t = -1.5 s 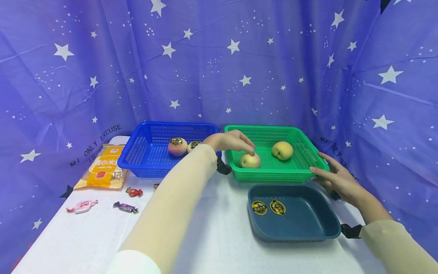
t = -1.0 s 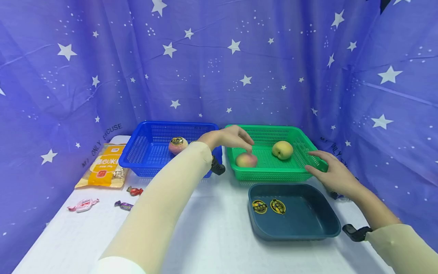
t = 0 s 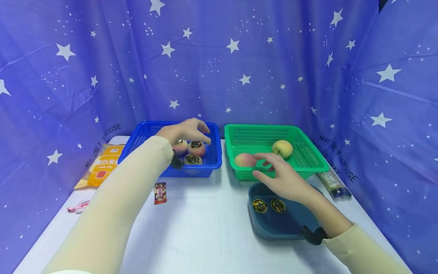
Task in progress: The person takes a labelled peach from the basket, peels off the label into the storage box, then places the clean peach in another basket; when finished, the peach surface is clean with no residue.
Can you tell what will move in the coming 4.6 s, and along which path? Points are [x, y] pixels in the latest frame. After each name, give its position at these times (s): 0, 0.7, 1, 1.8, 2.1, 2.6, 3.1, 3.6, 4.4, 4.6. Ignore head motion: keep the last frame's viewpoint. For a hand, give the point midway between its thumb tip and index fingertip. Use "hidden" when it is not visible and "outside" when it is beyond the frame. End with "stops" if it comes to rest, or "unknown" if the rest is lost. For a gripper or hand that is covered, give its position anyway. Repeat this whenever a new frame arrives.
speckled pink peach: [179, 147] [179, 147] [179, 147] [178, 145] [177, 144] [169, 142] [180, 143] [187, 161] [199, 210] [202, 213]
round black and gold label: [178, 142] [178, 142] [178, 142] hidden hidden hidden [176, 136] [181, 158] [197, 206] [200, 208]
left hand: [220, 138] [200, 134] [195, 135] [193, 141] [190, 141] [182, 137] [190, 138] [198, 158] [213, 207] [216, 210]
right hand: [263, 165] [235, 169] [227, 169] [223, 159] stops

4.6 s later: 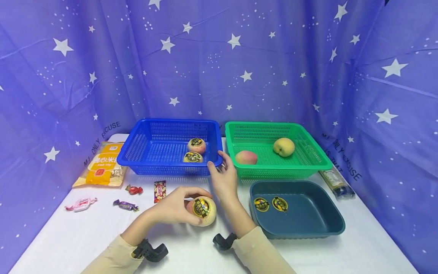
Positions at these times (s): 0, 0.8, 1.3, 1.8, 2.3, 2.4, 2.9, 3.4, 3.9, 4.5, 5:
round black and gold label: [201, 207] [202, 203] [200, 204] [201, 203] [204, 205] [207, 205] [235, 199] [268, 190] [293, 199] [303, 205] [301, 207]
right hand: [224, 157] [229, 167] [208, 192] [209, 198] [214, 198] [218, 199] [246, 193] [280, 185] [306, 193] [317, 198] [314, 191]

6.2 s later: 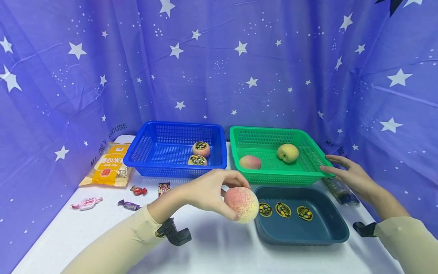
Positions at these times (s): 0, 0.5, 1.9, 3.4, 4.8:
speckled pink peach: [242, 205] [261, 182] [271, 152] [282, 165] [282, 165]
left hand: [253, 204] [272, 181] [284, 150] [279, 155] [218, 146]
right hand: [334, 161] [333, 162] [334, 162] [330, 162] [246, 162]

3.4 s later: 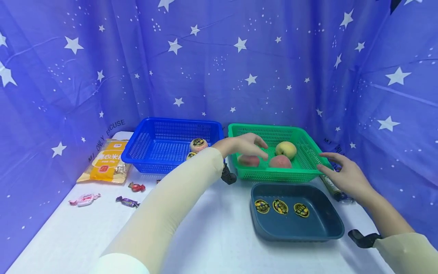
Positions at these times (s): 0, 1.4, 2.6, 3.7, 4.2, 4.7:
yellow peach with pink blush: [191, 157] [191, 157] [197, 159] [203, 155] [193, 196] [203, 211]
round black and gold label: [191, 155] [191, 155] [196, 157] [201, 152] [190, 193] [200, 209]
left hand: [278, 153] [217, 143] [210, 157] [215, 149] [205, 189] [213, 204]
right hand: [328, 160] [244, 159] [226, 158] stops

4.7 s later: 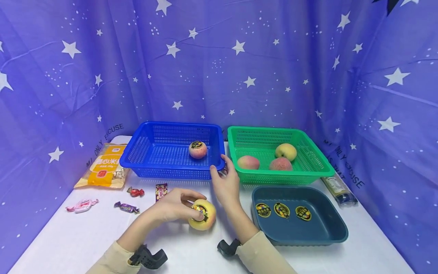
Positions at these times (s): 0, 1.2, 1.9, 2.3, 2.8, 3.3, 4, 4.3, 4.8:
round black and gold label: [200, 213] [205, 208] [208, 209] [216, 216] [248, 207] [274, 213] [274, 231] stops
right hand: [227, 160] [211, 199] [214, 206] [227, 215] [257, 205] [282, 208] [283, 226] [284, 225] [292, 207]

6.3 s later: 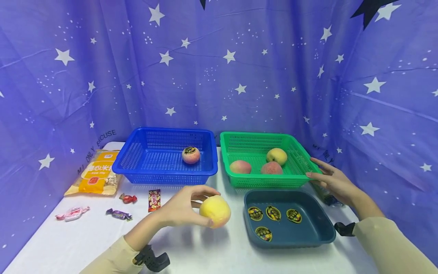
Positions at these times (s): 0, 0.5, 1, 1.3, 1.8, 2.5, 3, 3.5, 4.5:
yellow peach with pink blush: [215, 212] [232, 170] [236, 148] [235, 144] [242, 143] [243, 150] stops
left hand: [226, 207] [243, 168] [247, 144] [245, 140] [251, 140] [253, 137] [248, 135] [228, 139] [206, 149]
right hand: [319, 166] [318, 166] [318, 166] [318, 165] [318, 165] [318, 165] [314, 161] [275, 159] [219, 164]

